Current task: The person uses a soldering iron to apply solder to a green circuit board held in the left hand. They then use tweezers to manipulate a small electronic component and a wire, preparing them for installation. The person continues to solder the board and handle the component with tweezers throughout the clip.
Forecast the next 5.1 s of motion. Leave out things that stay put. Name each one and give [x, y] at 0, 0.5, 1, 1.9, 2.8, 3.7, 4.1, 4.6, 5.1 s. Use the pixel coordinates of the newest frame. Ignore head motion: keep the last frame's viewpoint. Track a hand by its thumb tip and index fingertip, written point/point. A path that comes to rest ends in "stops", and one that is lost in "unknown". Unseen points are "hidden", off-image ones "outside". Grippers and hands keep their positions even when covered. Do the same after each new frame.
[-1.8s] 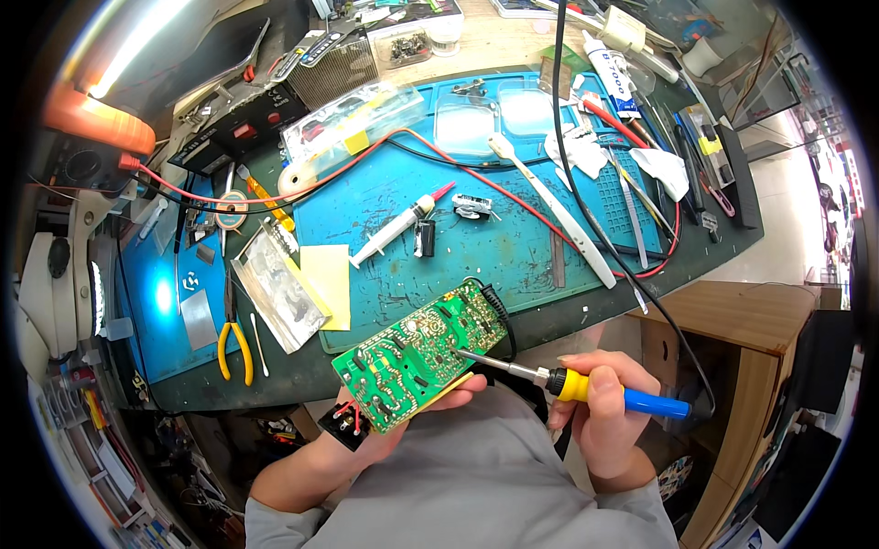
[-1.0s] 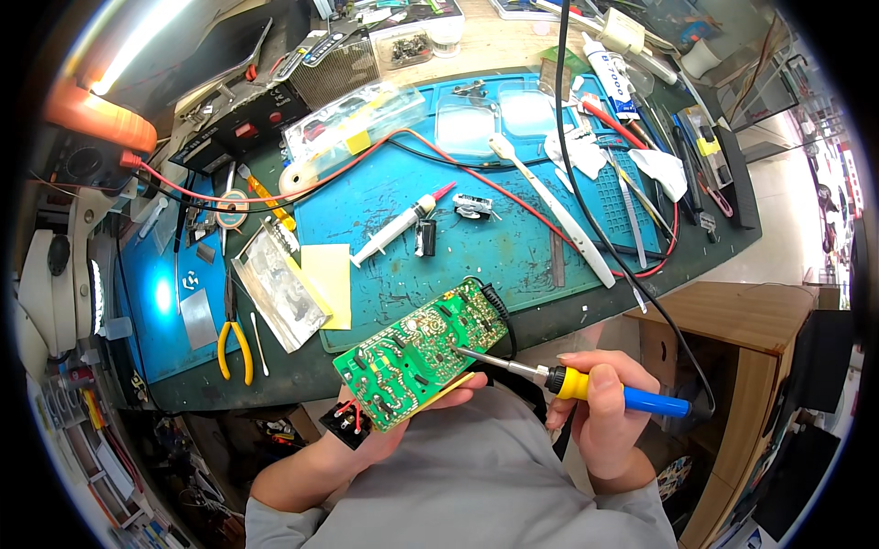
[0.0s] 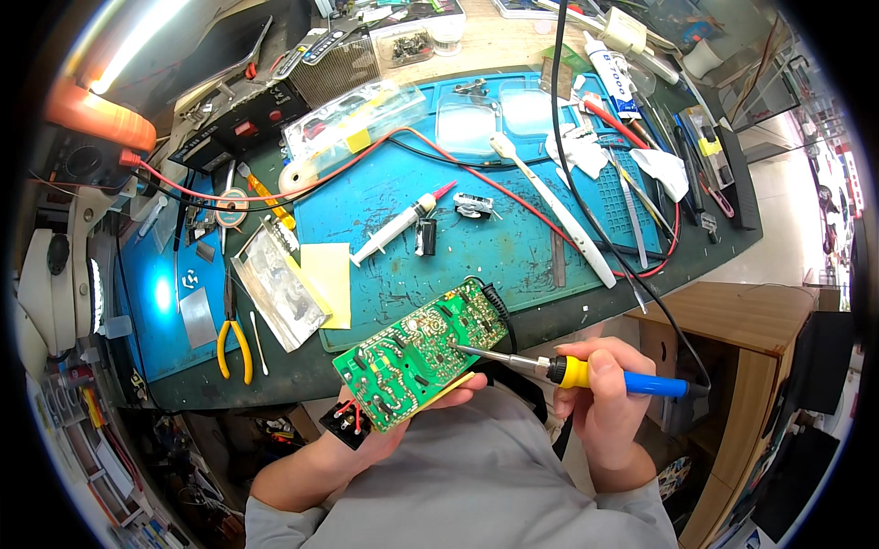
green circuit board with yellow components: [418, 357] [418, 356] [417, 356] [434, 342] [455, 363] [440, 326] stops
blue and yellow soldering iron: [575, 373] [577, 375] [579, 381] [420, 393] [486, 427] [483, 406] [498, 408] [505, 419] [490, 434]
small green electronic component: hidden hidden hidden hidden hidden [412, 431] [424, 436] [421, 436] [421, 448]
left hand: [410, 359]/[452, 341] [416, 357]/[454, 340] [408, 352]/[452, 339] [428, 385]/[444, 345] [391, 310]/[399, 310] [401, 435]/[408, 423] [414, 436]/[412, 427] [405, 432]/[399, 434] [408, 440]/[404, 443]
right hand: [591, 357]/[558, 352] [594, 359]/[561, 354] [596, 365]/[564, 359] [427, 437]/[384, 429] [445, 413]/[424, 434] [424, 435]/[450, 416] [433, 433]/[458, 422] [435, 439]/[447, 442] [436, 444]/[422, 463]

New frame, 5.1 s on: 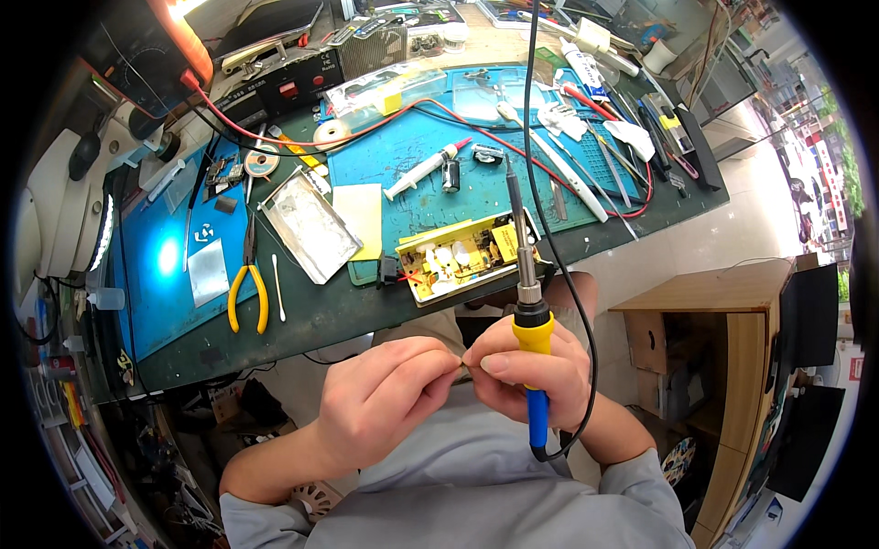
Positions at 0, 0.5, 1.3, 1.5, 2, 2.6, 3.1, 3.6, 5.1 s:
blue and yellow soldering iron: [533, 329] [600, 291] hidden hidden hidden hidden hidden hidden hidden
small green electronic component: [463, 364] hidden hidden hidden hidden hidden hidden hidden [301, 342]
flat-handled steel scalpel: [613, 174] [613, 174] [613, 174] [613, 174] [613, 174] [613, 174] [610, 227] [602, 291] [331, 355]
left hand: [443, 368]/[447, 356] [422, 368]/[433, 359] [349, 305]/[347, 300] [332, 305]/[323, 298] [319, 312]/[315, 305] [358, 315]/[354, 312] [548, 255]/[563, 243] [507, 244]/[516, 230] [294, 349]/[287, 328]
right hand: [473, 369]/[476, 356] [567, 343]/[584, 286] unknown

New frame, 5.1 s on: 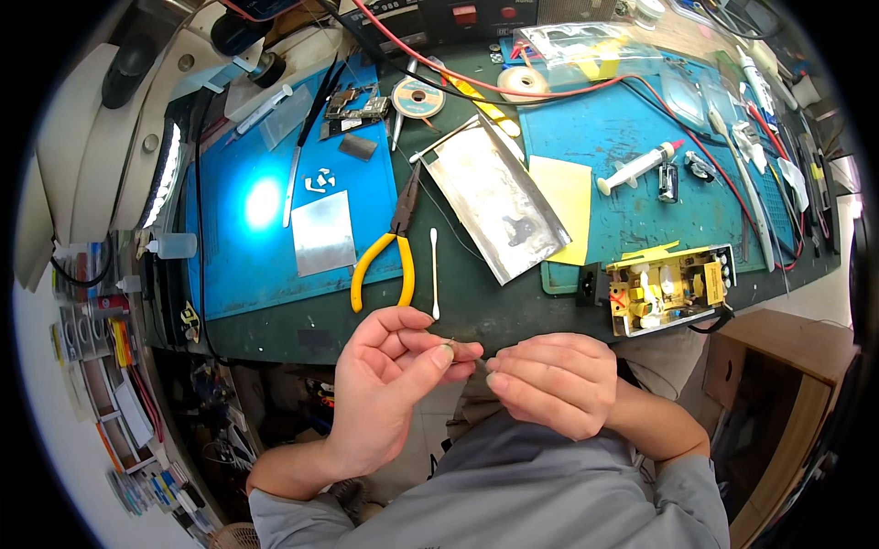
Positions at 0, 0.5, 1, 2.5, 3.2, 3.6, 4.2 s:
left hand: [440, 352]/[429, 321] [437, 345]/[429, 314] [434, 345]/[428, 316] [445, 355]/[436, 311] [449, 357]/[436, 306] [450, 357]/[435, 303] [450, 357]/[437, 298]

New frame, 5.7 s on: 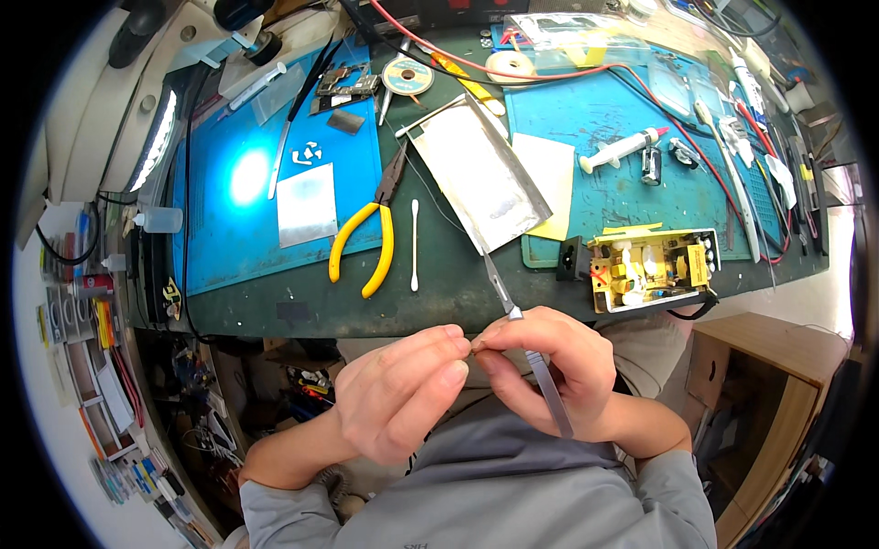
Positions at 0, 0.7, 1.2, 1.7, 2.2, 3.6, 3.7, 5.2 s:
small green electronic component: [474, 347] [456, 328] [445, 312] [445, 312] [444, 311] [448, 311] [448, 311] [484, 353]
flat-handled steel scalpel: [529, 349] [534, 338] [502, 361] [498, 359] [499, 357] [488, 356] [490, 357] [538, 347]
left hand: [454, 368]/[451, 357] [442, 338]/[450, 325] [426, 319]/[444, 309] [427, 317]/[440, 313] [426, 315]/[439, 311] [432, 319]/[443, 308] [433, 320]/[443, 308] [467, 360]/[463, 352]
right hand: [483, 354]/[490, 336] [475, 372]/[479, 327] [492, 374]/[482, 353] [495, 362]/[484, 347] [496, 360]/[483, 346] [492, 360]/[482, 349] [493, 360]/[482, 350] [498, 352]/[499, 346]

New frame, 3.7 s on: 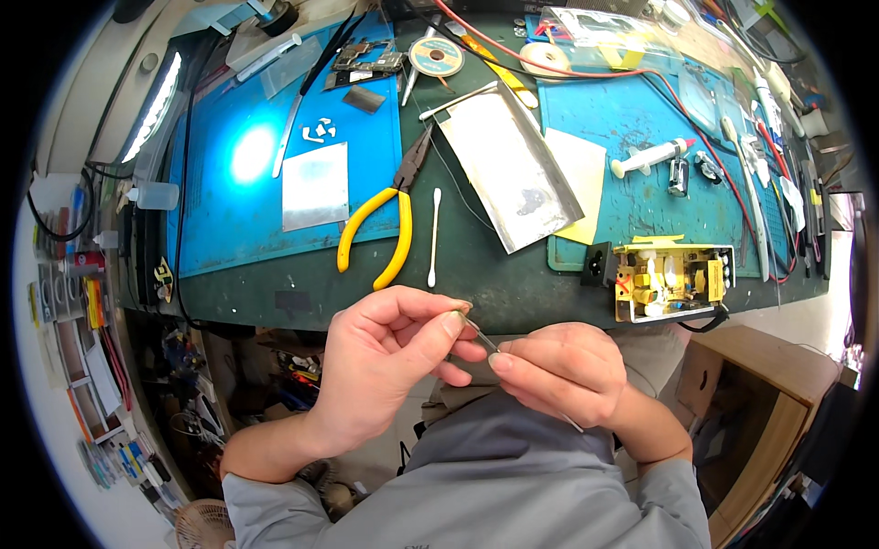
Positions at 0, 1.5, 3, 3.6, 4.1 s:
small green electronic component: [464, 309] [501, 356] [464, 315] stops
flat-handled steel scalpel: [505, 360] [557, 352] [513, 363] stops
left hand: [448, 318]/[459, 306] [482, 361]/[481, 354] [448, 318]/[458, 320] stops
right hand: [507, 363]/[500, 353] [513, 355]/[518, 350] [505, 372]/[502, 352] stops

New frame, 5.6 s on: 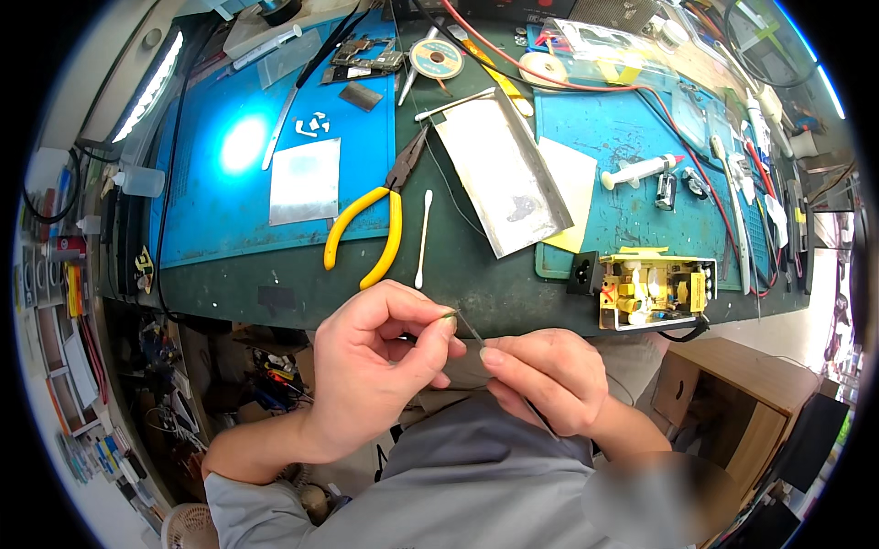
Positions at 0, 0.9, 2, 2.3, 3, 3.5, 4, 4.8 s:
small green electronic component: [449, 314] [451, 314] [451, 309] [478, 357] [489, 386] [490, 395] [482, 388] [498, 387]
flat-handled steel scalpel: [497, 361] [498, 363] [519, 368] [548, 354] [548, 379] [549, 396] [547, 393] [557, 391]
left hand: [442, 327]/[441, 319] [443, 327]/[441, 317] [441, 332]/[447, 314] [459, 360]/[466, 346] [474, 388]/[480, 376] [478, 401]/[488, 388] [472, 399]/[481, 380] [482, 396]/[505, 372]
right hand: [492, 368]/[489, 351] [491, 371]/[490, 353] [498, 387]/[505, 351] [488, 380]/[505, 345] [494, 385]/[512, 377] [496, 403]/[504, 401] [494, 400]/[500, 401] [510, 393]/[511, 397]

